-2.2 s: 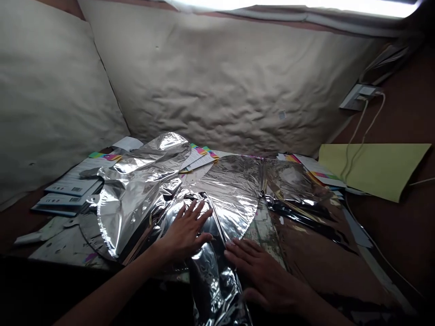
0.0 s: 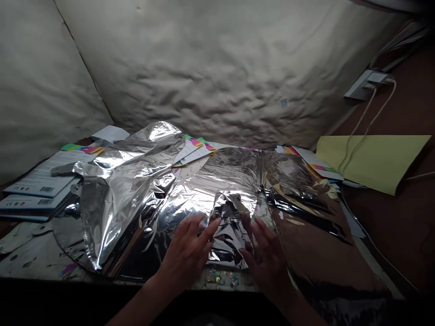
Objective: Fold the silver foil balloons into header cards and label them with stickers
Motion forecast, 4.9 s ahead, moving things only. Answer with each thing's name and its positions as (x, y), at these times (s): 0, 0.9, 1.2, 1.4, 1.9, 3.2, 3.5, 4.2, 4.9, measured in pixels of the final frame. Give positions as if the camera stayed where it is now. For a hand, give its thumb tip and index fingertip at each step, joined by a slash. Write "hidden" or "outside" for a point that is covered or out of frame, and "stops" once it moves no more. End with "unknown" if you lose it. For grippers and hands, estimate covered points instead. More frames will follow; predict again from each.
silver foil balloon: (230, 231) (243, 235) (241, 225) (238, 222) (243, 224) hidden (280, 190) (266, 202) (248, 218)
white card sleeve with rainbow flap: (316, 164) (316, 164) (316, 164) (316, 164) (316, 164) (316, 164) (316, 164) (319, 156) (199, 166)
left hand: (207, 242)/(220, 223) (225, 275)/(233, 228) (221, 228)/(213, 199) (218, 229)/(208, 196) (239, 239)/(233, 208) (204, 230)/(212, 205) (234, 164)/(233, 155) (249, 220)/(252, 198) (211, 176)/(206, 167)
right hand: (245, 248)/(252, 223) (252, 247)/(244, 239) (248, 223)/(245, 222) (245, 222)/(249, 207) (249, 225)/(254, 202) unknown

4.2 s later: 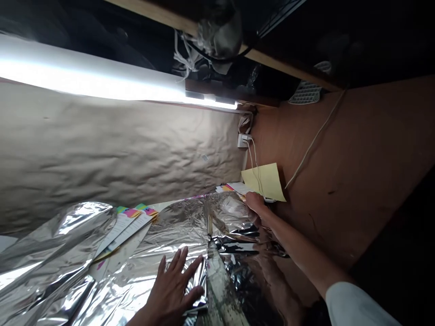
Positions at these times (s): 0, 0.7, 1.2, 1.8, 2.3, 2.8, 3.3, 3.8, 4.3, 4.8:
silver foil balloon: (179, 271) (155, 305) (155, 305) (155, 305) outside (195, 274) (164, 260) hidden hidden hidden
white card sleeve with rainbow flap: (241, 190) (122, 250) (138, 243) (139, 271) (121, 281) (140, 299) (132, 285) (120, 280) (142, 263) outside
left hand: (200, 290)/(199, 256) (134, 259)/(133, 247) (130, 264)/(90, 254) (157, 287)/(161, 243) (138, 303)/(138, 244) outside/(158, 259) (155, 312)/(149, 248) (152, 291)/(147, 246) (157, 284)/(107, 247) (154, 281)/(160, 276)
right hand: (242, 197)/(245, 193) (168, 240)/(166, 233) (168, 237)/(169, 234) (158, 259)/(152, 250) outside (221, 284)/(200, 278) (193, 260)/(175, 247) (135, 273)/(131, 284) (163, 249)/(169, 229) (164, 277)/(171, 236)

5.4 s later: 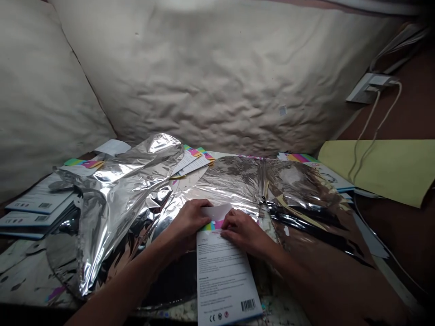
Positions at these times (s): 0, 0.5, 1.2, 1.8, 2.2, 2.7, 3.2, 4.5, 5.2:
white card sleeve with rainbow flap: (225, 268) (226, 272) (224, 271) (217, 275) (211, 279) (224, 256) (209, 262) stops
left hand: (209, 219)/(214, 212) (209, 218)/(213, 213) (207, 228)/(223, 225) (208, 237)/(209, 225) (212, 234)/(213, 208) (225, 208)/(215, 188) (224, 233)/(224, 222) (222, 236)/(222, 222) (224, 234)/(226, 215)
right hand: (224, 233)/(223, 232) (223, 234)/(223, 232) (221, 232)/(221, 233) (221, 237)/(221, 224) (232, 237)/(228, 225) (238, 224)/(234, 226) (236, 233)/(236, 237) (230, 235)/(222, 218) (233, 227)/(217, 210)

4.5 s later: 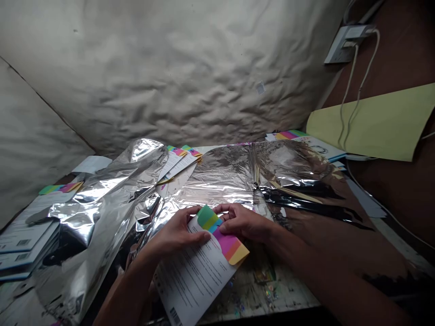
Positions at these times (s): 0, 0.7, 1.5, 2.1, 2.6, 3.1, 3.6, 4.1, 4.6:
white card sleeve with rainbow flap: (200, 264) (199, 263) (199, 265) (202, 258) (202, 247) (205, 254) (205, 256) (208, 257) (211, 259)
left hand: (212, 235)/(213, 219) (213, 233)/(216, 212) (213, 232)/(215, 220) (212, 225)/(211, 211) (205, 213)/(207, 212) (208, 220)/(213, 207) (211, 219)/(214, 214) (210, 217)/(211, 211) (213, 220)/(214, 215)
right hand: (221, 232)/(212, 215) (222, 224)/(206, 209) (223, 228)/(207, 209) (221, 205)/(213, 207) (231, 188)/(227, 185) (219, 210)/(214, 201) (220, 208)/(215, 202) (217, 215)/(210, 209) (218, 215)/(211, 212)

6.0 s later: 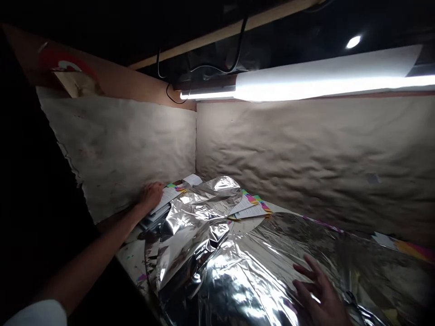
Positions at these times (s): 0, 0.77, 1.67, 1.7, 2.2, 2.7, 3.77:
silver foil balloon: (190, 226) (195, 220) (221, 211) (223, 212) (271, 263) (268, 293) outside
left hand: (166, 194)/(166, 187) (195, 188)/(192, 183) (250, 239)/(253, 242) (254, 245)/(256, 247) (218, 223)/(219, 212) (214, 301)/(227, 266) outside
right hand: (296, 273)/(302, 257) (286, 280)/(284, 268) (240, 206)/(244, 208) (236, 207)/(242, 209) (319, 226)/(329, 239) (330, 243)/(339, 227) unknown

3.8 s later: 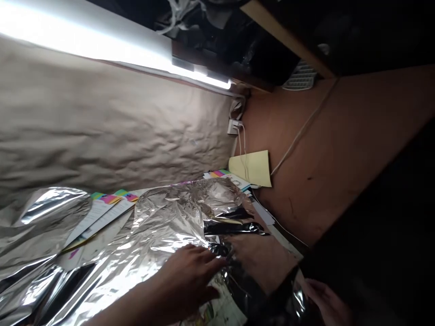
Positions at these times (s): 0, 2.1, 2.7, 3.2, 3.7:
silver foil balloon: (197, 258) (124, 303) (124, 320) (116, 296) (183, 133)
left hand: (219, 293)/(226, 270) outside outside (47, 278)/(46, 272) (128, 325)/(132, 269)
right hand: (302, 278)/(301, 277) (167, 254)/(161, 230) (156, 280)/(146, 261) outside/(94, 293) (173, 96)/(180, 114)

